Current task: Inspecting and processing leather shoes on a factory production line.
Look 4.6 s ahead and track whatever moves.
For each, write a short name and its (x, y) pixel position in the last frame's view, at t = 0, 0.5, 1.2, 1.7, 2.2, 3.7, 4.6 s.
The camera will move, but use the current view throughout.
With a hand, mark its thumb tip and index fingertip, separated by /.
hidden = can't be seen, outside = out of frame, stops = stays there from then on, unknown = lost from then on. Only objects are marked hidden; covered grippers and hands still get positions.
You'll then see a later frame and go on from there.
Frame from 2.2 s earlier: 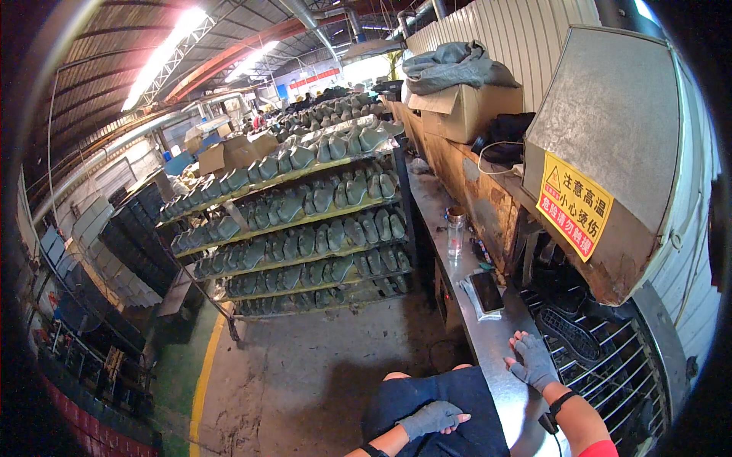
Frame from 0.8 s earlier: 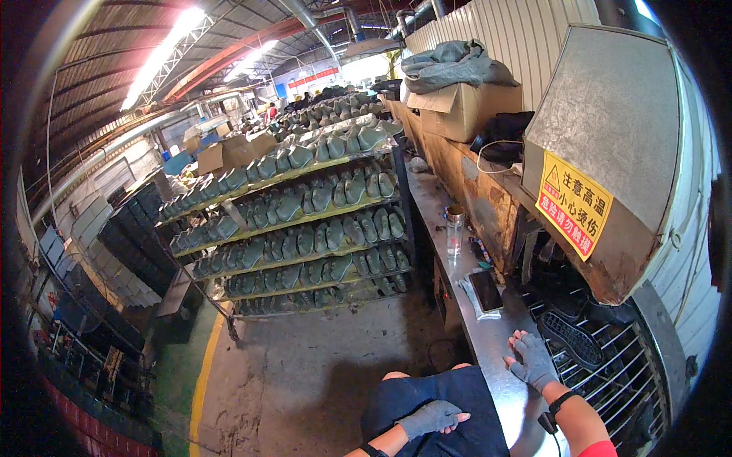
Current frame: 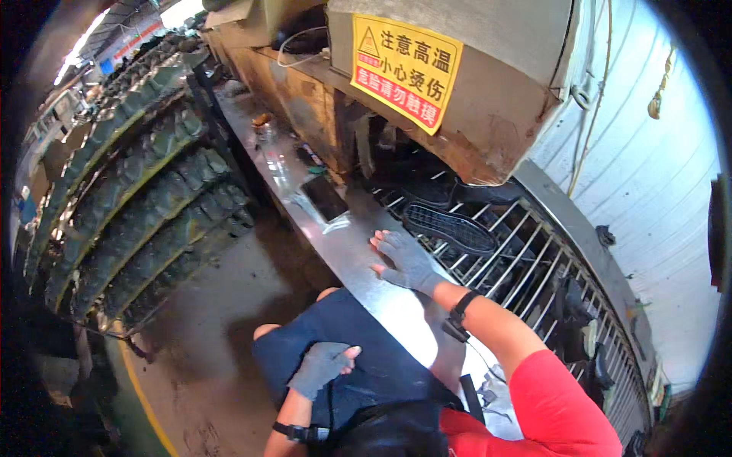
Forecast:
black rubber sole: (450, 228) (467, 266) (366, 351) (360, 351) (356, 361) (281, 325) (272, 342)
black leather shoe on last: (486, 194) (486, 194) (501, 202) (497, 237) (489, 269) (337, 372) (283, 402)
left hand: (358, 349)/(354, 363) (367, 349)/(362, 365) (352, 359)/(353, 350) (350, 355)/(352, 347) (318, 358)/(314, 344) (244, 315)/(288, 287) (268, 410)/(236, 329)
right hand: (381, 269)/(380, 244) (455, 263)/(466, 234) (466, 199)/(467, 174) (519, 270)/(508, 263) (509, 273)/(500, 275) (368, 349)/(344, 367) (322, 387)/(333, 399)

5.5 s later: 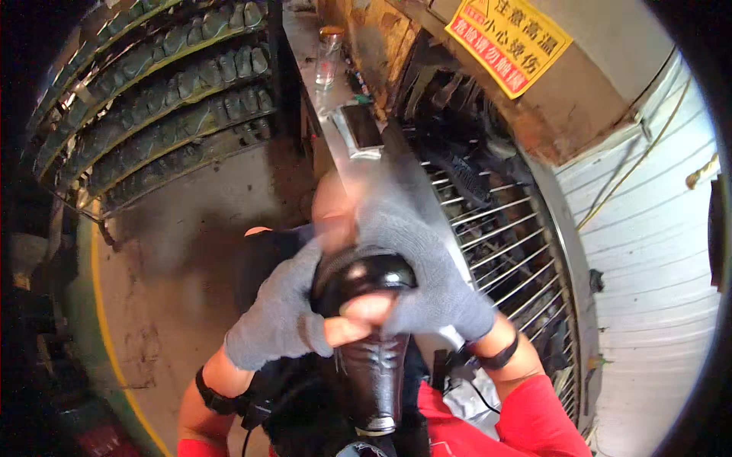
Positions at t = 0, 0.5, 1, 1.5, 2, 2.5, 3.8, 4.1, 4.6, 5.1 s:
black rubber sole: (360, 254) (297, 212) (329, 253) (319, 285) (329, 308) (333, 279) (464, 279) (526, 308) hidden hidden
black leather shoe on last: (368, 331) (340, 263) (378, 282) (334, 294) (317, 250) (328, 234) (500, 283) (542, 311) hidden hidden
black rubber sole: (460, 171) (460, 171) (460, 171) (460, 171) (460, 171) (460, 171) (460, 171) (460, 171) (458, 198) (369, 262)
left hand: (370, 331)/(353, 236) (344, 253)/(269, 192) (368, 329)/(307, 265) (310, 335)/(328, 321) (323, 291)/(304, 243) (322, 279)/(308, 241) (338, 278)/(346, 264) (278, 280)/(287, 275) (339, 287)/(340, 271) (360, 302)/(365, 283)
right hand: (361, 313)/(341, 233) (385, 337)/(383, 257) (421, 303)/(407, 271) (348, 262)/(344, 228) (345, 276)/(343, 252) (343, 275)/(345, 245) (521, 295)/(517, 294) (538, 308)/(554, 295) (469, 238)/(473, 217) (446, 208)/(455, 168)

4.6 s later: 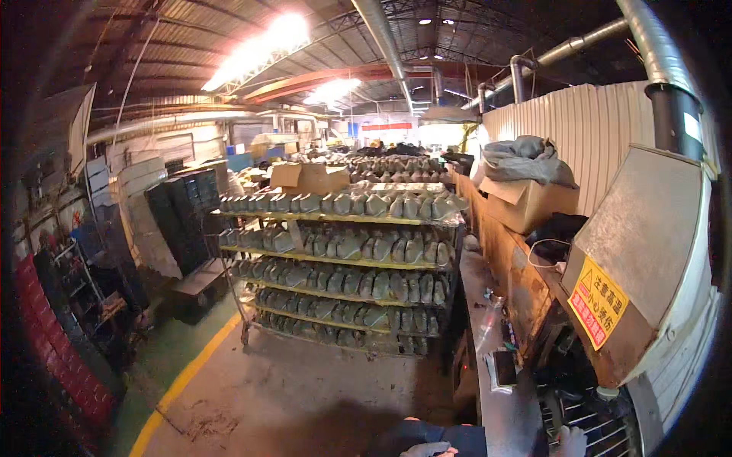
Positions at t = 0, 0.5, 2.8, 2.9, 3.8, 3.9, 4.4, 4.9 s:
black rubber sole: (554, 414) (477, 449) (452, 416) (446, 418) (461, 414) (450, 412) (436, 432) (494, 419)
black leather shoe on last: hidden hidden (496, 441) (487, 443) (464, 445) (462, 438) (442, 455) (494, 445)
left hand: outside/(457, 451) outside (450, 393)/(461, 395) (445, 392)/(460, 393) (451, 429)/(469, 407) (449, 453)/(452, 403) (389, 452)/(411, 417) outside/(489, 419)
right hand: (556, 444)/(563, 428) (542, 419)/(555, 392) (519, 445)/(488, 456) (512, 444)/(480, 454) (490, 455)/outside (476, 454)/outside outside/(456, 448) (499, 436)/(515, 401)

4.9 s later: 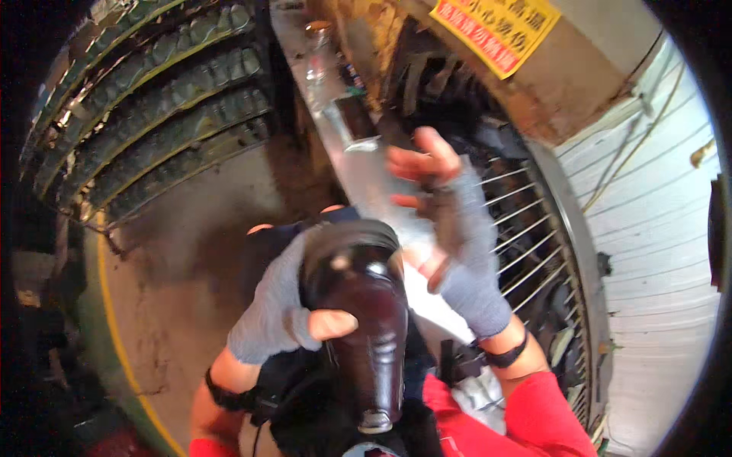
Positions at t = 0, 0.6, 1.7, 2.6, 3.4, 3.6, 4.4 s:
black rubber sole: (352, 233) (304, 243) (320, 287) (321, 256) (338, 292) (351, 225) hidden
black leather shoe on last: (364, 326) (361, 271) (331, 264) (323, 235) (353, 265) (404, 247) (551, 307)
left hand: (357, 326)/(349, 225) (357, 279)/(280, 209) (293, 260)/(287, 227) (319, 271)/(303, 237) (350, 326)/(339, 225) (425, 337)/(463, 314) (348, 302)/(344, 294)
right hand: (378, 265)/(384, 185) (407, 326)/(389, 266) (328, 232)/(327, 218) (336, 266)/(336, 239) (384, 259)/(362, 248) (461, 255)/(428, 261) (465, 219)/(475, 205)

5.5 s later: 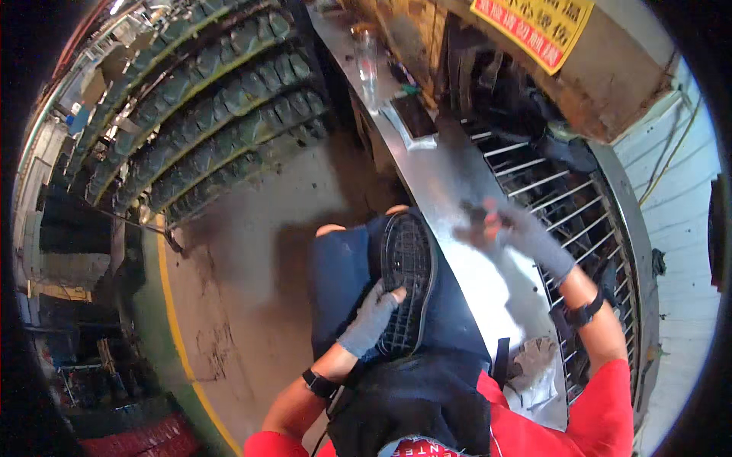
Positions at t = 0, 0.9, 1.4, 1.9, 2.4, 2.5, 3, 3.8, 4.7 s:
black rubber sole: (404, 280) (401, 280) (403, 286) (399, 324) (396, 299) (399, 286) (366, 207) hidden hidden
black leather shoe on last: (568, 151) (565, 210) (568, 214) (409, 282) (451, 270) (460, 268) (414, 284) (347, 309) (429, 321)
left hand: (402, 289)/(405, 277) (402, 285)/(403, 276) (397, 286)/(396, 272) (354, 229)/(370, 200) (401, 232)/(390, 210) (386, 217)/(384, 202) (317, 201)/(368, 179) (300, 312)/(291, 216) (425, 307)/(413, 224)
right hand: (495, 230)/(491, 202) (576, 236)/(570, 221) (572, 229)/(574, 223) (463, 297)/(451, 283) (477, 265)/(449, 279) (485, 259)/(456, 271) (436, 263)/(403, 276) (384, 294)/(396, 321) (435, 274)/(425, 204)

